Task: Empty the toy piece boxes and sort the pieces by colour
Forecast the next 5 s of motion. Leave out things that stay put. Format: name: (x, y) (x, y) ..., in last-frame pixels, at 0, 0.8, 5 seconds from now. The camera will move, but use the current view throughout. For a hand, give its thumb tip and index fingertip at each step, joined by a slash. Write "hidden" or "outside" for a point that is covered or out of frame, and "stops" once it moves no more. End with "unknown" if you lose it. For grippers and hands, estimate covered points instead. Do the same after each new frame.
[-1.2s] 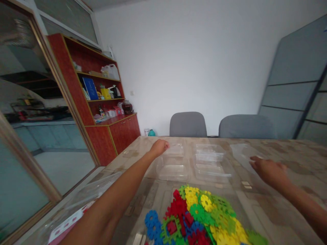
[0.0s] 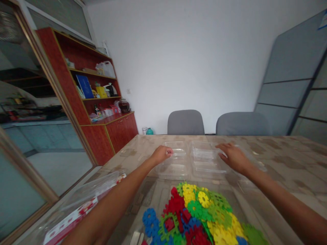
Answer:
large translucent plastic tub: (246, 161) (241, 160) (253, 175)
left hand: (173, 156)/(173, 153) (172, 156)/(172, 153) outside
right hand: (218, 154)/(215, 149) (206, 157)/(205, 153) outside

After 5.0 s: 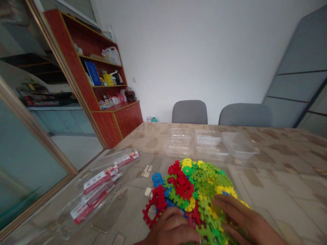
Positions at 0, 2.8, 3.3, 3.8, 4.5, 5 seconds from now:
light green toy pieces: hidden hidden (244, 228) (229, 150) (213, 152) (213, 152)
light green toy piece: hidden hidden (201, 238) (194, 211) (205, 138) (203, 151)
left hand: outside/(198, 242) outside/(213, 240) outside/(205, 239) outside/(219, 223) (212, 136)/(210, 132) (200, 145)/(203, 144)

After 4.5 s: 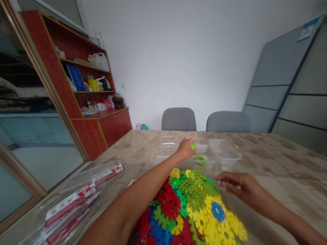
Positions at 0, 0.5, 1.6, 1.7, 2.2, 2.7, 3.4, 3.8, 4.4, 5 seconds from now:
light green toy piece: (193, 146) (191, 159) stops
red toy pieces: (169, 201) (169, 201) (169, 201) (169, 201) (165, 207) (169, 208) (169, 209) (169, 210) (167, 214) (167, 211)
left hand: (200, 144)/(197, 140) (188, 154)/(191, 152) (170, 233)/(175, 189) (171, 231)/(176, 193) (160, 226)/(172, 193) (162, 236)/(174, 203) (164, 209)/(169, 182) (167, 230)/(177, 197) (169, 242)/(177, 199) (170, 234)/(177, 198)
right hand: (220, 182)/(215, 185) (222, 172)/(216, 176) (211, 215)/(201, 193) (210, 219)/(199, 194) (200, 223)/(192, 219) outside/(185, 224) (207, 238)/(191, 235) (209, 220)/(200, 222) (194, 240)/(186, 234) outside/(185, 233)

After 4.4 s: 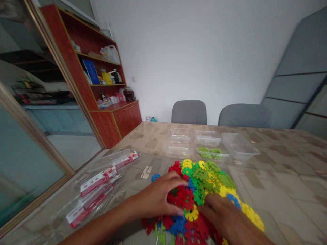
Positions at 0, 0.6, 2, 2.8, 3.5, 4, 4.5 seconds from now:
red toy pieces: (183, 197) (182, 194) (172, 151) stops
red toy pieces: (198, 229) (198, 229) hidden (191, 238) (182, 152) stops
left hand: (185, 221)/(191, 186) (186, 214)/(192, 185) (165, 229)/(171, 193) (162, 233)/(171, 191) outside/(164, 186) (158, 241)/(170, 190) (155, 223)/(166, 187)
right hand: (208, 222)/(200, 216) (205, 237)/(199, 216) unknown

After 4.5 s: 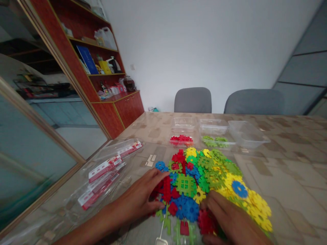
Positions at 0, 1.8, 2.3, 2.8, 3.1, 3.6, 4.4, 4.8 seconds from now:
light green square toy piece: (186, 184) (186, 184) (186, 184) (184, 183) (185, 184) (189, 169) (213, 127) (214, 139)
left hand: (161, 206)/(170, 175) (169, 234)/(177, 201) (166, 230)/(178, 206) (176, 196)/(183, 187) (190, 204)/(195, 180) (186, 174)/(197, 169) (218, 124)/(218, 120) (212, 144)/(220, 143)

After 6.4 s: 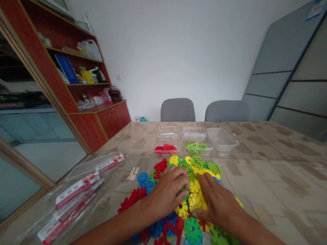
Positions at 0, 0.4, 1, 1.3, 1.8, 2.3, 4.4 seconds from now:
yellow gear toy pieces: (197, 194) (199, 194) (197, 199) (198, 192) (194, 187) (196, 189) (221, 153)
left hand: (187, 192)/(188, 192) (185, 190)/(187, 189) (180, 187)/(183, 186) (178, 184)/(180, 185) (176, 185)/(176, 185) (164, 213)/(172, 197) (154, 240)/(159, 218)
right hand: (199, 210)/(195, 182) (201, 199)/(200, 197) (200, 203)/(195, 201) (198, 196)/(190, 189) (194, 192)/(190, 179) (193, 191)/(192, 187) (219, 146)/(218, 150)

